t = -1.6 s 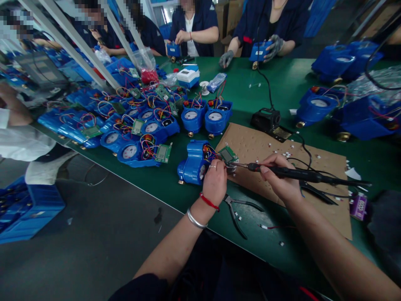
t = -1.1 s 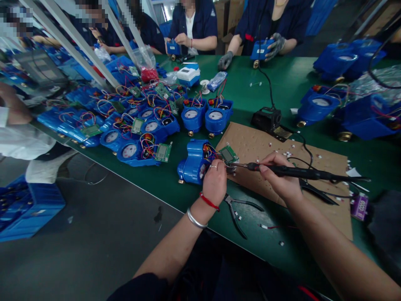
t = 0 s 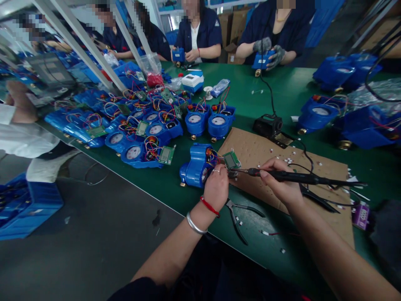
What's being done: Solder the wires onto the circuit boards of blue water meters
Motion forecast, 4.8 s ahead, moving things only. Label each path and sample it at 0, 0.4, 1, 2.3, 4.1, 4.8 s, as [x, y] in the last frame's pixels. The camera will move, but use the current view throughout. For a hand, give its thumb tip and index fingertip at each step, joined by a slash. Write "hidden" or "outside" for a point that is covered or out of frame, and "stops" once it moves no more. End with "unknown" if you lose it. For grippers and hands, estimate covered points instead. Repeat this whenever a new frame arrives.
black soldering iron: [291, 176] [291, 177] [292, 177] [262, 173] [248, 166] [247, 171]
green circuit board with display and wires: [231, 160] [231, 160] [232, 160] [232, 161] [240, 163] [234, 162]
left hand: [225, 175]/[229, 173] [224, 177]/[230, 173] [225, 177]/[231, 175] [225, 177]/[231, 175] [324, 212]/[335, 210] [210, 141]/[218, 139]
right hand: [259, 172]/[263, 173] [261, 173]/[264, 173] [261, 173]/[264, 174] [249, 164]/[246, 155] [242, 170]/[243, 154] [242, 168]/[240, 155]

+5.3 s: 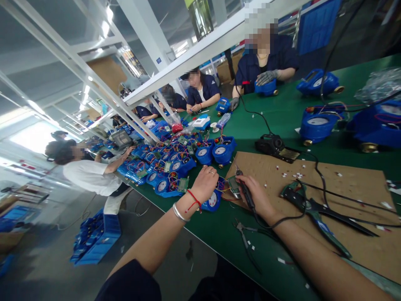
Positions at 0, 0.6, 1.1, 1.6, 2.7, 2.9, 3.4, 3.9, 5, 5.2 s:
left hand: [216, 178]/[218, 179] [221, 179]/[223, 180] [221, 180]/[225, 179] [203, 168]/[208, 168] [232, 202]/[234, 201] [233, 213]/[235, 215] [234, 205]/[235, 206] [226, 196]/[231, 196] [230, 192]/[232, 192] [230, 193]/[232, 193]

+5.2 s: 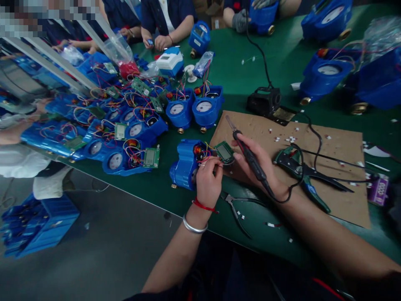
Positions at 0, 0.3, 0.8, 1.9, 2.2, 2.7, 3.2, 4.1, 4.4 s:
black soldering iron: [249, 156] [288, 165] [291, 172] [268, 173] [262, 173] [234, 171] [238, 170] [298, 164] [294, 165]
right hand: [236, 158]/[238, 137] [264, 157]/[270, 141] [258, 167]/[263, 165] unknown

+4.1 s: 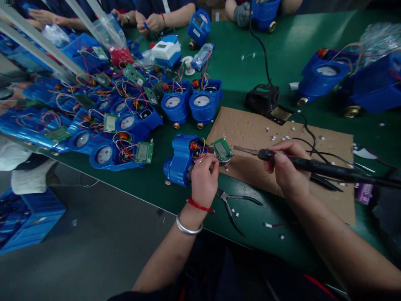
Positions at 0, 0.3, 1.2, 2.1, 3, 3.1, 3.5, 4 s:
black soldering iron: [298, 163] [293, 164] [289, 162] [331, 138] [311, 84] stops
green circuit board with display and wires: [222, 149] [222, 148] [222, 149] [222, 150] [221, 151] [221, 151] [220, 153] [213, 134]
left hand: [216, 164]/[220, 163] [216, 164]/[221, 164] [216, 163]/[220, 163] [216, 164]/[221, 163] [188, 171]/[171, 155] [190, 170]/[172, 155] [181, 164]/[168, 153] [178, 160]/[169, 152]
right hand: [275, 156]/[271, 152] [263, 157]/[260, 159] [255, 158]/[253, 159] [314, 124]/[307, 125] [238, 142]/[237, 138] [233, 149]/[230, 143] [229, 155]/[223, 147] [216, 141]/[211, 127]

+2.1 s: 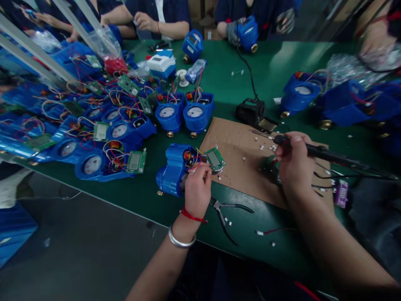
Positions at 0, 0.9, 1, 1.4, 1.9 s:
black soldering iron: [308, 150] [289, 104] stops
green circuit board with display and wires: [215, 159] [214, 160] [213, 160] [213, 162] [206, 144]
left hand: [209, 173]/[214, 172] [182, 180]/[165, 164] [183, 179]/[165, 164] [175, 174]/[161, 162] [172, 169]/[163, 161]
right hand: [294, 137]/[289, 138] [230, 152]/[228, 148] [225, 158]/[223, 153] [222, 164]/[216, 156] [209, 151]/[205, 138]

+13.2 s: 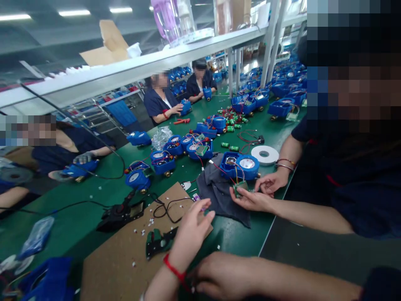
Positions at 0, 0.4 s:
left hand: [211, 211]/[210, 202] [237, 185]/[239, 185]
right hand: [203, 288]/[194, 286] [242, 238]/[231, 237]

